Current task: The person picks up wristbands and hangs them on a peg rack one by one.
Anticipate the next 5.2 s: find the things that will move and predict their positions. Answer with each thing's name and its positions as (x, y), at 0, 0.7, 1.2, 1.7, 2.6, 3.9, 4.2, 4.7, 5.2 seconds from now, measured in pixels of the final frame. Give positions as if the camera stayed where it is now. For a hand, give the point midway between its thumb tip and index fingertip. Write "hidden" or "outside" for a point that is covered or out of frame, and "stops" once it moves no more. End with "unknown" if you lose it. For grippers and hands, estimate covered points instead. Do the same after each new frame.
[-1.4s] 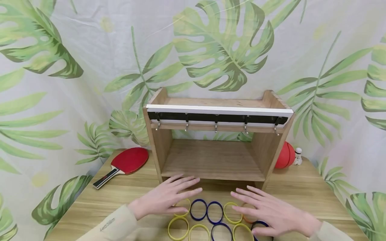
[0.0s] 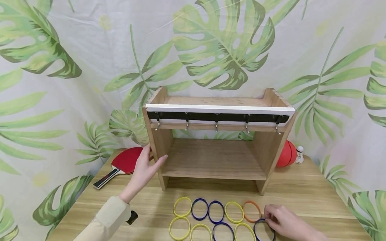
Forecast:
blue wristband: (264, 230) (264, 226) (248, 212) (204, 175) (159, 136) stops
right hand: (258, 219) (258, 213) (241, 200) (200, 166) (153, 127) (181, 148) (215, 177) (249, 201) (249, 207)

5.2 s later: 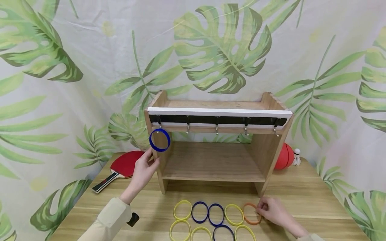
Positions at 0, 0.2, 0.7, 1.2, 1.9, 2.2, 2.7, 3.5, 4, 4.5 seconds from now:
orange wristband: (252, 214) (253, 214) (253, 207) (233, 181) (188, 140) stops
right hand: (249, 209) (250, 209) (249, 199) (231, 170) (186, 131) (184, 132) (184, 132) (226, 192) (238, 223) (240, 219)

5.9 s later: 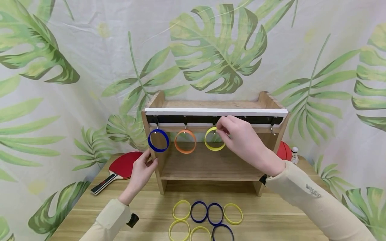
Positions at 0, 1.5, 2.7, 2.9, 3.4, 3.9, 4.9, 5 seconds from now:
yellow wristband: (233, 214) (233, 214) (240, 201) (242, 181) (245, 143) (242, 139) stops
right hand: (211, 132) (233, 208) (236, 191) (240, 174) (246, 135) (242, 133) (222, 223) (221, 225)

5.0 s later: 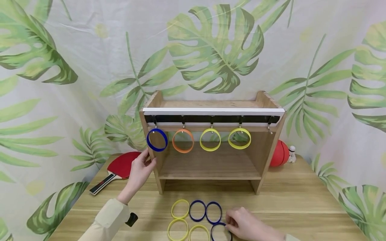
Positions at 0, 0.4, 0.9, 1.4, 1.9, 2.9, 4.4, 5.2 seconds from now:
blue wristband: (221, 233) (221, 233) (234, 221) (264, 163) (269, 141) stops
blue wristband: (213, 212) (213, 212) (213, 212) (213, 212) (213, 212) (213, 212) (214, 208) (160, 152)
right hand: (219, 224) (218, 225) (228, 208) (262, 154) (266, 134) (225, 197) (209, 197) (158, 142)

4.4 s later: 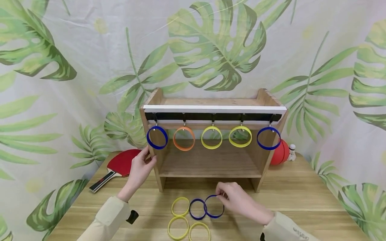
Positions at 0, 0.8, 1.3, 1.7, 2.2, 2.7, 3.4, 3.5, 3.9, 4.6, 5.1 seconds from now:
blue wristband: (214, 206) (161, 150) (157, 135) stops
blue wristband: (198, 209) (198, 209) (198, 209) (198, 209) (198, 209) (198, 209) (198, 209) (199, 208) (199, 194) (183, 138) (184, 138)
right hand: (210, 195) (159, 140) (153, 127) (153, 129) (160, 144) (192, 197) (198, 200) (198, 198) (195, 183) (179, 131) (179, 129)

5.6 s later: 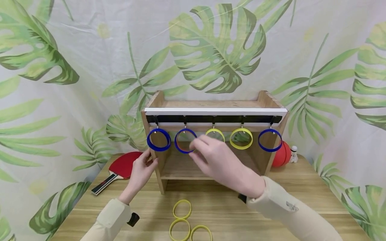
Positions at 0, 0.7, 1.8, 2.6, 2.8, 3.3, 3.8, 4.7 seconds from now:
yellow wristband: (201, 234) (201, 234) (210, 176) (212, 141) stops
yellow wristband: (182, 209) (182, 209) (182, 209) (182, 209) (182, 209) (182, 209) (182, 209) (193, 205)
right hand: (184, 153) (197, 220) (206, 168) (211, 133) (212, 139) (193, 192) (185, 204) (191, 193)

